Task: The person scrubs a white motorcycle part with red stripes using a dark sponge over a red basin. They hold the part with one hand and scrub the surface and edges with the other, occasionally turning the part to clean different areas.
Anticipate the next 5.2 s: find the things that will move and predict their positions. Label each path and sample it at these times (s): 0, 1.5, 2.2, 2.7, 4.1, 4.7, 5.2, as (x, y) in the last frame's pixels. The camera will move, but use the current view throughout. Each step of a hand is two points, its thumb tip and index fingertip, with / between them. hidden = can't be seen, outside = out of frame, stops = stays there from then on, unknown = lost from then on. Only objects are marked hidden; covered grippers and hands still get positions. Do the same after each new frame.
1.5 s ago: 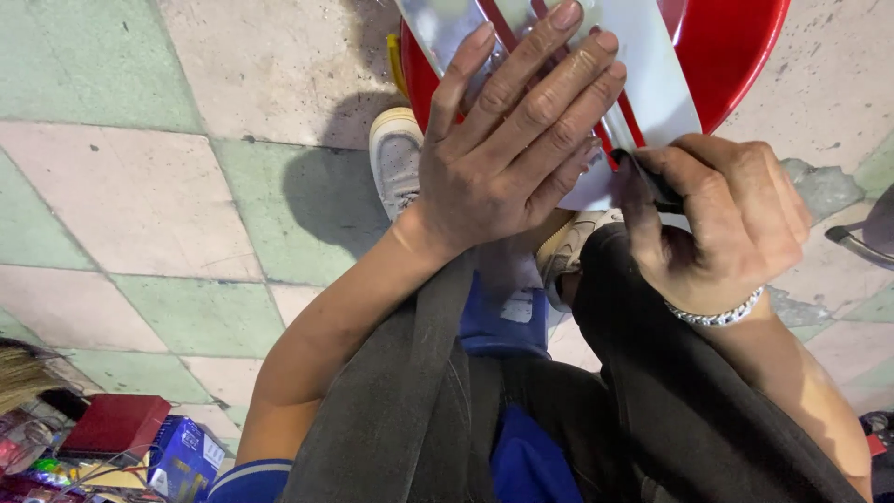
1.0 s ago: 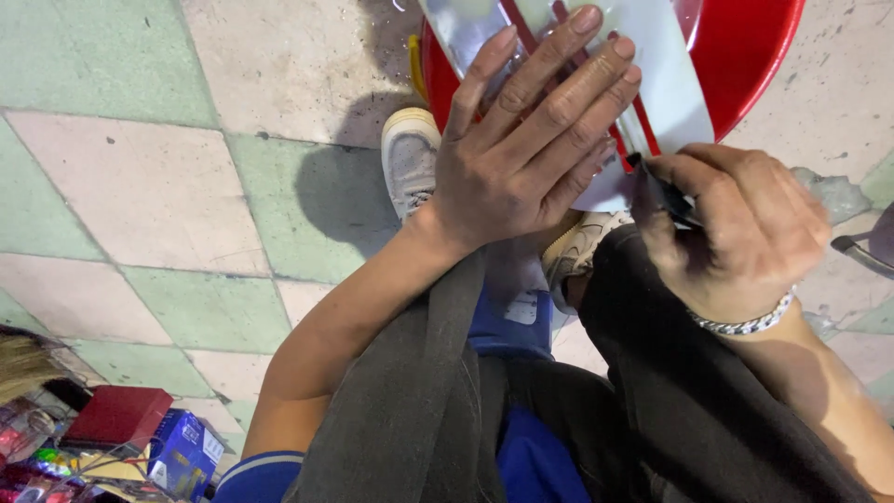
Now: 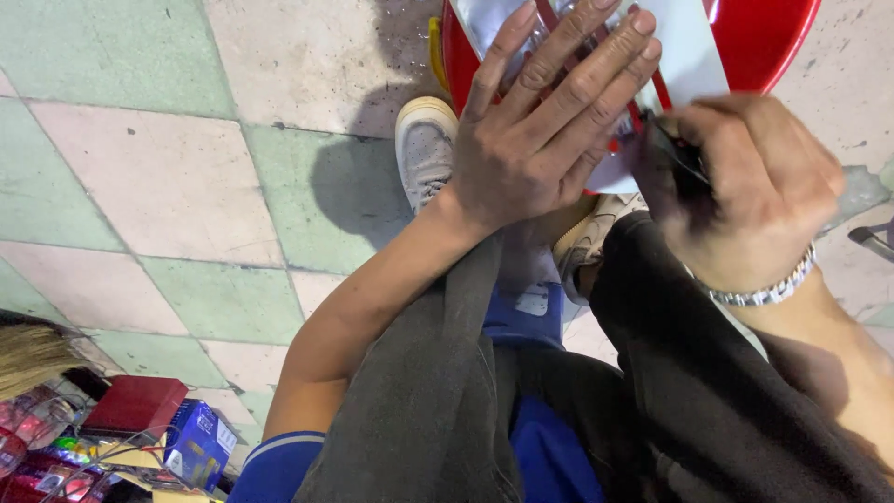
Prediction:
white slotted motorcycle cover: (570, 31) (571, 34) (573, 31) (573, 34) (572, 10) stops
dark abrasive scrubbing pad: (682, 156) (692, 175) (704, 167) (683, 142) (674, 146) (704, 164) (712, 165)
right hand: (643, 127)/(672, 114) (662, 145)/(687, 137) (673, 136)/(684, 138) (671, 125)/(676, 127) (668, 131)/(678, 117) (675, 136)/(696, 131) (681, 129)/(701, 132)

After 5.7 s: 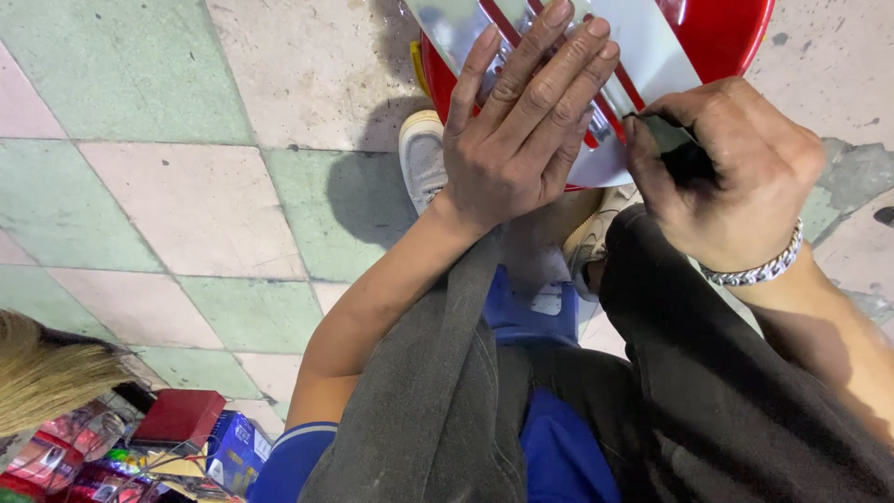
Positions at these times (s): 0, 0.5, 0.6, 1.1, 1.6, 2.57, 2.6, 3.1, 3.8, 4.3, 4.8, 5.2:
dark abrasive scrubbing pad: (676, 148) (674, 157) (672, 155) (678, 154) (688, 164) (655, 165) (656, 165) (643, 156) (649, 156) (660, 157) (649, 143) (654, 141)
right hand: (645, 119)/(649, 113) (638, 126)/(649, 126) (640, 127)/(650, 125) (638, 121)/(653, 122) (653, 145)/(669, 130) (636, 150)/(642, 124) (637, 151)/(643, 123) (646, 139)/(642, 120) (635, 149)/(647, 122) (652, 130)/(650, 124) (638, 125)/(644, 120) (652, 116)/(648, 121)

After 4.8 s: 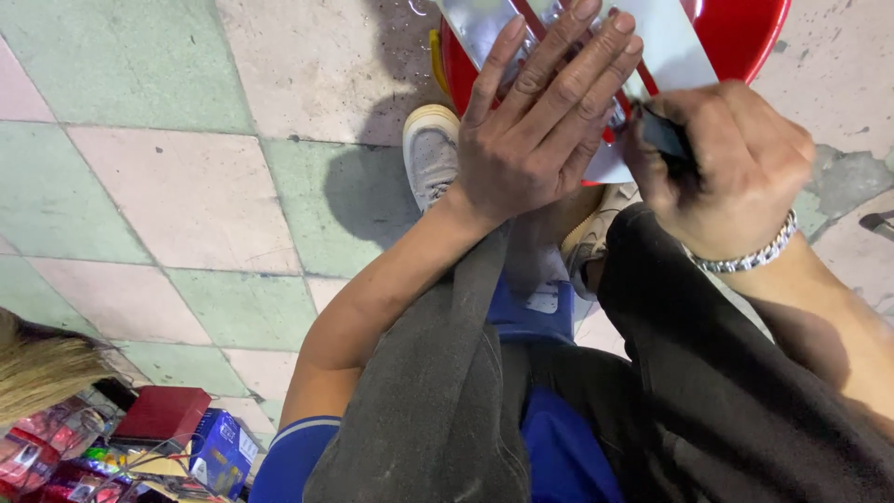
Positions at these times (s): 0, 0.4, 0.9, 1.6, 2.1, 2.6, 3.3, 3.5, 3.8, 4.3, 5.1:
white slotted motorcycle cover: (555, 28) (550, 25) (554, 23) (550, 19) (554, 18) outside (617, 88) (614, 87) (616, 89) (615, 90) (622, 84)
dark abrasive scrubbing pad: (666, 138) (669, 137) (699, 163) (702, 153) (723, 128) (800, 142) (791, 138) (791, 135) (790, 135) (786, 140) (793, 121)
left hand: (604, 103)/(636, 40) (603, 101)/(636, 41) (603, 103)/(638, 44) (599, 98)/(637, 41) (611, 100)/(643, 39) (608, 160)/outside (708, 180)/(699, 32) (707, 176)/(699, 30) (712, 174)/(704, 28) (712, 183)/(702, 29) (718, 181)/(705, 22)
right hand: (657, 120)/(661, 116) (668, 112)/(664, 118) (673, 133)/(682, 128) (658, 129)/(682, 129) (683, 105)/(701, 117) (778, 105)/(783, 104) (766, 95)/(784, 92) (764, 96)/(778, 96) (762, 95)/(785, 90) (766, 93)/(777, 96) (771, 82)/(778, 91)

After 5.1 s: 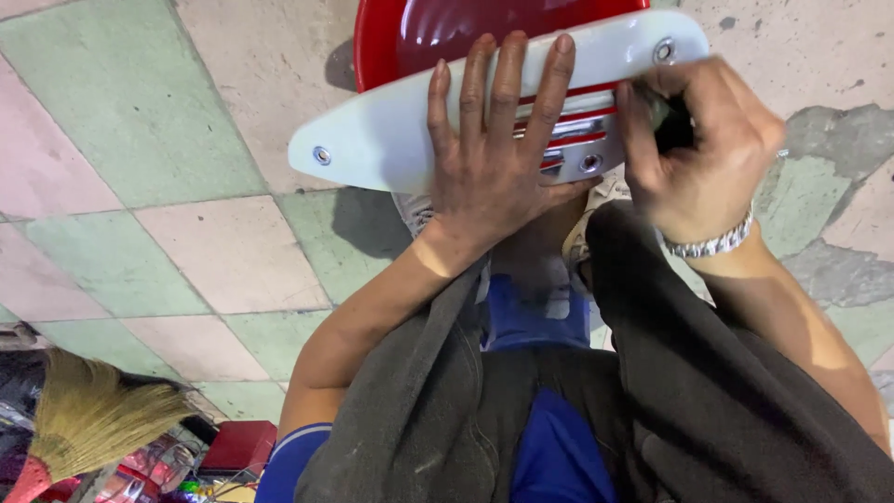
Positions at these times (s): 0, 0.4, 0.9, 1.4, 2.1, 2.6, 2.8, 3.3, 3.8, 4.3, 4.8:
white slotted motorcycle cover: (511, 112) (509, 115) (501, 119) (510, 115) (509, 112) (508, 111) (508, 113) (505, 114) (505, 115) (525, 123) (558, 123)
dark abrasive scrubbing pad: (665, 116) (674, 111) (634, 105) (650, 101) (661, 119) (667, 117) (664, 122) (660, 117) (698, 118) (688, 105) (687, 85)
left hand: (625, 178)/(561, 50) (625, 174)/(560, 53) (622, 174)/(557, 56) (624, 175)/(559, 56) (620, 178)/(553, 48) (623, 174)/(552, 47) (621, 170)/(552, 47) (617, 166)/(552, 52) (623, 176)/(551, 54) (592, 180)/(542, 48) (605, 147)/(525, 41)
right hand: (635, 87)/(645, 93) (638, 86)/(635, 73) (630, 96)/(625, 81) (629, 101)/(633, 78) (632, 80)/(646, 92) (639, 81)/(648, 89) (638, 87)/(643, 87) (625, 88)/(637, 78) (656, 101)/(668, 82) (649, 73)/(672, 71) (689, 44)/(690, 32)

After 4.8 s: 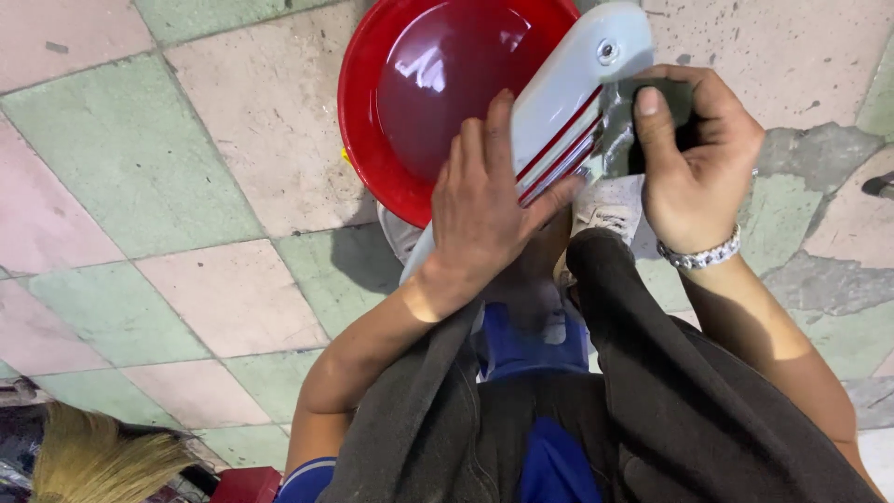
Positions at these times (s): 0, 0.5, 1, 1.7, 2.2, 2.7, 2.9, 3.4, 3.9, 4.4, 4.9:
white slotted motorcycle cover: (534, 161) (555, 133) stops
dark abrasive scrubbing pad: (645, 123) (625, 118) (622, 83) (612, 84) (607, 82) (609, 73) (610, 65) (645, 79) (613, 85) (613, 72) (614, 65)
left hand: (578, 180)/(497, 91) (535, 145)/(499, 105) (537, 151)/(504, 108) (540, 151)/(504, 107) (543, 155)/(505, 109) (541, 153)/(503, 108) (543, 155)/(508, 113) stops
right hand: (643, 88)/(643, 78) (623, 88)/(619, 77) (590, 52)/(601, 48) (586, 47)/(592, 51) (595, 43)/(593, 48) (590, 35)/(595, 41) (593, 30)/(599, 41) (625, 40)/(640, 48) (593, 44)/(602, 53) (597, 42)/(601, 43) (601, 39)/(601, 42)

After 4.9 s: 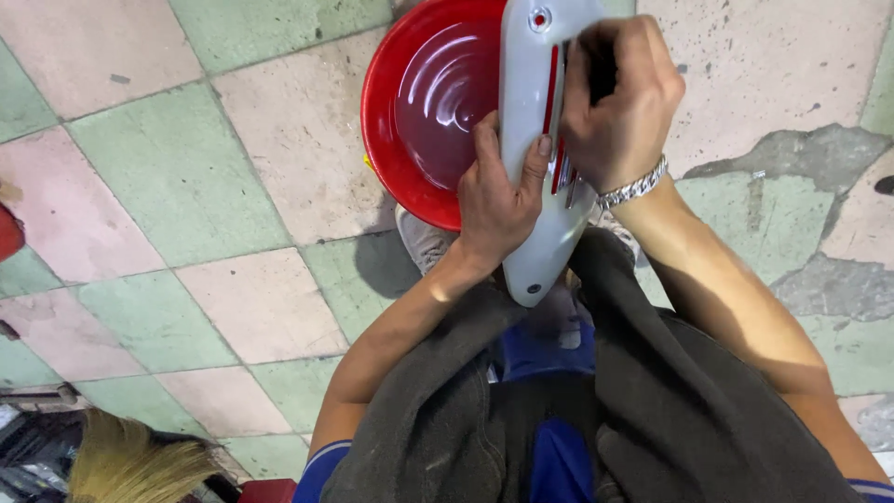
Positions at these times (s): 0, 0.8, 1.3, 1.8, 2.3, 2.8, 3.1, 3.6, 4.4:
white slotted motorcycle cover: (553, 133) (557, 135) (556, 136) (562, 135) (563, 139) (546, 144) (533, 151) (526, 151) (524, 149)
dark abrasive scrubbing pad: (599, 70) (605, 74) (601, 72) (613, 79) (622, 91) (666, 63) (671, 111) (630, 132) (620, 132)
left hand: (543, 148)/(513, 118) (544, 147)/(513, 118) (545, 150)/(517, 122) (549, 152)/(515, 120) (551, 153)/(517, 119) (542, 144)/(521, 88) (526, 146)/(511, 89) (523, 147)/(502, 99) (522, 152)/(497, 101)
right hand: (586, 48)/(586, 51) (579, 46)/(591, 50) (579, 46)/(582, 42) (588, 51)/(587, 53) (604, 60)/(597, 56) (657, 25)/(665, 21) (638, 114)/(667, 69) (616, 121)/(640, 88) (613, 105)/(620, 98)

